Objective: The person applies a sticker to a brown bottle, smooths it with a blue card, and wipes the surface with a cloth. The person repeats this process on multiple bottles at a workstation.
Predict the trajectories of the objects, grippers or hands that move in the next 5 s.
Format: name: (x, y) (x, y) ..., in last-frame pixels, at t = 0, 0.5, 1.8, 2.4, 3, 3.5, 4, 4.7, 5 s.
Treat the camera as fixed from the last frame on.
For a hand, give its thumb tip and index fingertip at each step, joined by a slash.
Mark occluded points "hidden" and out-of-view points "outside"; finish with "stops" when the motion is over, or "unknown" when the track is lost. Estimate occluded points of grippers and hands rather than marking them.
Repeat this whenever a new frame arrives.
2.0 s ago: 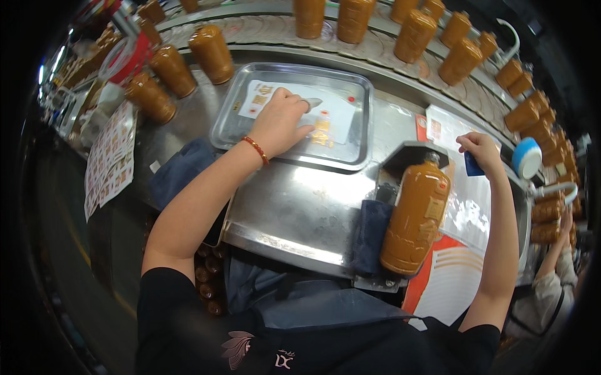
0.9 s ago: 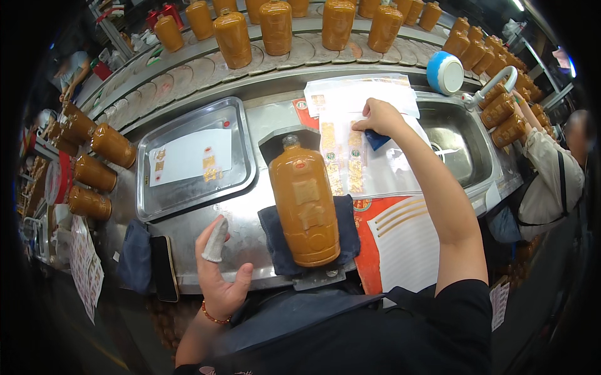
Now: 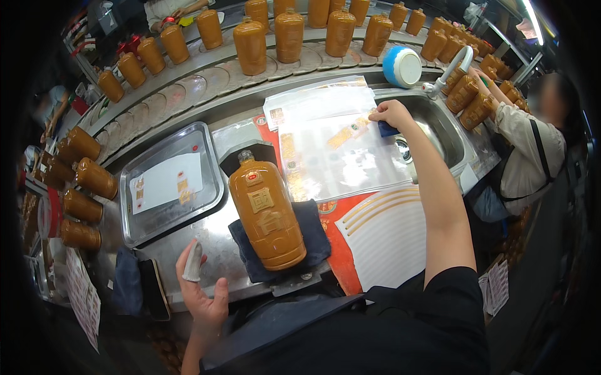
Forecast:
blue plastic card: (388, 128) (424, 157) (403, 273) (363, 265) (356, 258) stops
gold patterned sticker strip: (350, 130) hidden (290, 262) (269, 253) stops
left hand: (223, 278)/(195, 246) (221, 275)/(199, 245) (278, 260)/(273, 236) (255, 255)/(247, 238) (252, 252)/(241, 229) stops
right hand: (369, 120)/(376, 116) (422, 145)/(429, 145) (381, 240)/(378, 233) (342, 229)/(339, 228) (334, 226)/(332, 223) stops

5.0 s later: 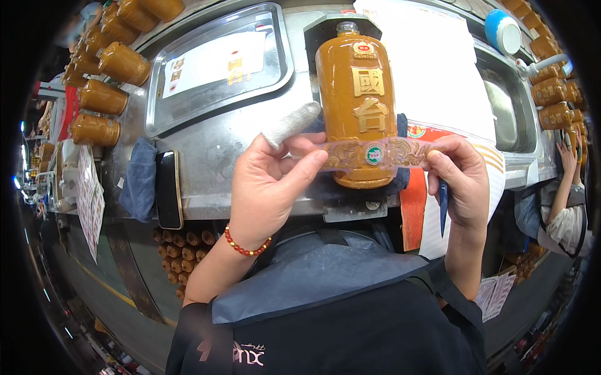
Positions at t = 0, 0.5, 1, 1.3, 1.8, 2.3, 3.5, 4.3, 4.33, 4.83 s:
blue plastic card: (442, 204) (438, 200) (427, 191) (436, 183) (417, 185) (417, 190) (415, 198) (410, 192) stops
gold patterned sticker strip: (374, 154) (372, 153) (370, 153) (372, 153) (369, 154) (366, 153) (378, 153) (353, 160) stops
left hand: (319, 158)/(311, 122) (317, 157)/(309, 119) (318, 156)/(310, 120) (340, 144)/(306, 94) (361, 148)/(333, 95) (354, 151)/(323, 99) (363, 162)/(329, 105) (359, 165)/(335, 122) (360, 165)/(335, 122) (367, 163)/(335, 115)
right hand: (431, 156)/(428, 151) (426, 153)/(423, 147) (412, 150)/(409, 140) (418, 137)/(411, 125) (389, 141)/(385, 113) (392, 145)/(388, 112) (393, 156)/(394, 111) (389, 146)/(387, 109) stops

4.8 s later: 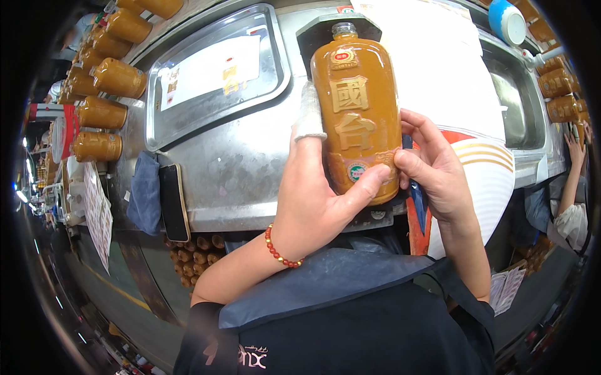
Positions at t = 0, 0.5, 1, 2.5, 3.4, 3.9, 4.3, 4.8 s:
blue plastic card: (418, 203) (421, 207) (423, 203) (426, 202) (426, 217) (424, 214) (435, 220) (438, 211)
gold patterned sticker strip: (356, 171) (377, 169) (372, 162) (350, 167) (369, 165) (373, 163) (376, 167) (353, 164)
left hand: (372, 175)/(336, 124) (369, 165)/(328, 97) (366, 175)/(327, 102) (366, 171)/(327, 94) (359, 158)/(327, 111) (363, 159)/(332, 129) (363, 161)/(329, 107) (367, 162)/(331, 109)
right hand: (395, 156)/(391, 112) (392, 162)/(398, 110) (395, 159)/(399, 106) (403, 160)/(403, 144) (394, 179)/(397, 155) (395, 175)/(399, 150) (404, 184)/(400, 157) (403, 174)/(407, 156)

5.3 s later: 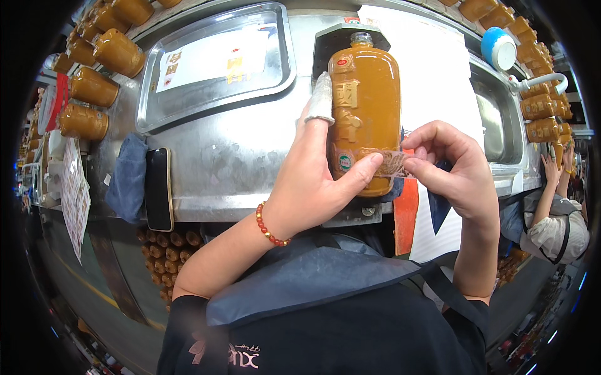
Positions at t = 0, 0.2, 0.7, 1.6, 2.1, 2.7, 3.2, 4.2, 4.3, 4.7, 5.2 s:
blue plastic card: (439, 202) (440, 201) (437, 201) (425, 192) (419, 188) (405, 201) (410, 199) (422, 145) (399, 168) (447, 118) (414, 164)
gold patterned sticker strip: (355, 160) (354, 160) (355, 161) (355, 162) (372, 162) (352, 164) (361, 160) (360, 160) (344, 162) (365, 164) (359, 165)
left hand: (372, 164)/(338, 94) (376, 165)/(342, 102) (378, 159)/(342, 108) (380, 169)/(347, 111) (369, 193)/(362, 86) (362, 202)/(338, 102) (374, 180)/(338, 89) (370, 209)/(335, 92) (365, 205)/(347, 94) (368, 187)/(340, 88) (364, 187)/(350, 97)
right hand: (406, 164)/(408, 154) (408, 165)/(408, 155) (410, 157)/(415, 157) (401, 153)/(404, 151) (402, 146)/(399, 134) (382, 158)/(386, 126) (391, 146)/(388, 122) (428, 135)/(423, 113) (398, 174)/(400, 138) (430, 133)/(428, 109) (410, 171)/(404, 145)

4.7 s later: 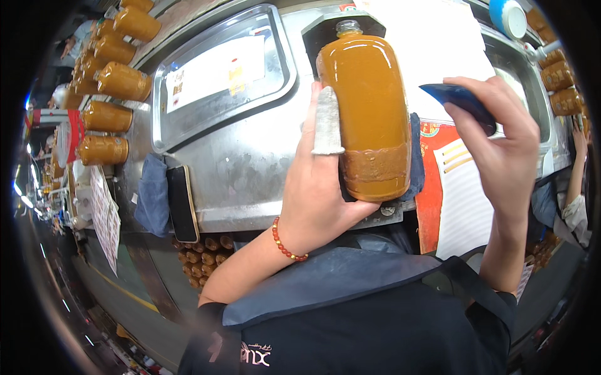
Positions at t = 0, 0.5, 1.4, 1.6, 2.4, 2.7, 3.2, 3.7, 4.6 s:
blue plastic card: (458, 103) (424, 162) (435, 159) (449, 141) (448, 168) (431, 173) (440, 152) (444, 156) (430, 169)
gold patterned sticker strip: (374, 164) (368, 165) (367, 167) (365, 166) (389, 160) (389, 161) (391, 160) (388, 160) (384, 158)
left hand: (383, 186)/(333, 87) (380, 186)/(346, 94) (383, 189)/(348, 111) (379, 185)/(330, 112) (379, 189)/(344, 129) (373, 193)/(347, 132) (388, 205)/(341, 115) (385, 205)/(329, 113) (378, 169)/(353, 118)
right hand: (441, 122)/(435, 96) (421, 169)/(410, 142) (434, 146)/(421, 127) (444, 150)/(430, 127) (451, 168)/(442, 140) (430, 169)/(426, 144) (434, 150)/(431, 118) (439, 153)/(433, 123) (419, 170)/(414, 136)

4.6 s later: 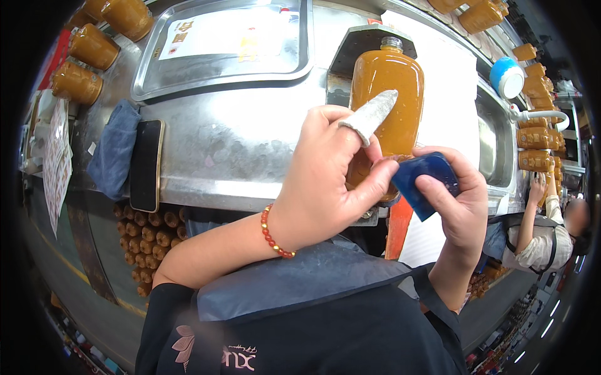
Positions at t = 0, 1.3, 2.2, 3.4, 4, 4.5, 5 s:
blue plastic card: (424, 183) (444, 193) (442, 186) (377, 200) (409, 173) (402, 187) (402, 184)
gold patterned sticker strip: (394, 163) (388, 167) (389, 164) (395, 165) (389, 167) (397, 162) (378, 164)
left hand: (383, 171)/(378, 121) (376, 164)/(350, 133) (380, 204)/(356, 110) (376, 184)/(370, 134) (386, 185)/(374, 126) (384, 183)/(373, 125) (370, 191)/(358, 121)
right hand: (416, 181)/(417, 152) (448, 185)/(445, 162) (431, 188)/(445, 168) (397, 214)/(374, 191) (420, 197)/(400, 165) (418, 205)/(401, 172) (419, 188)/(409, 169)

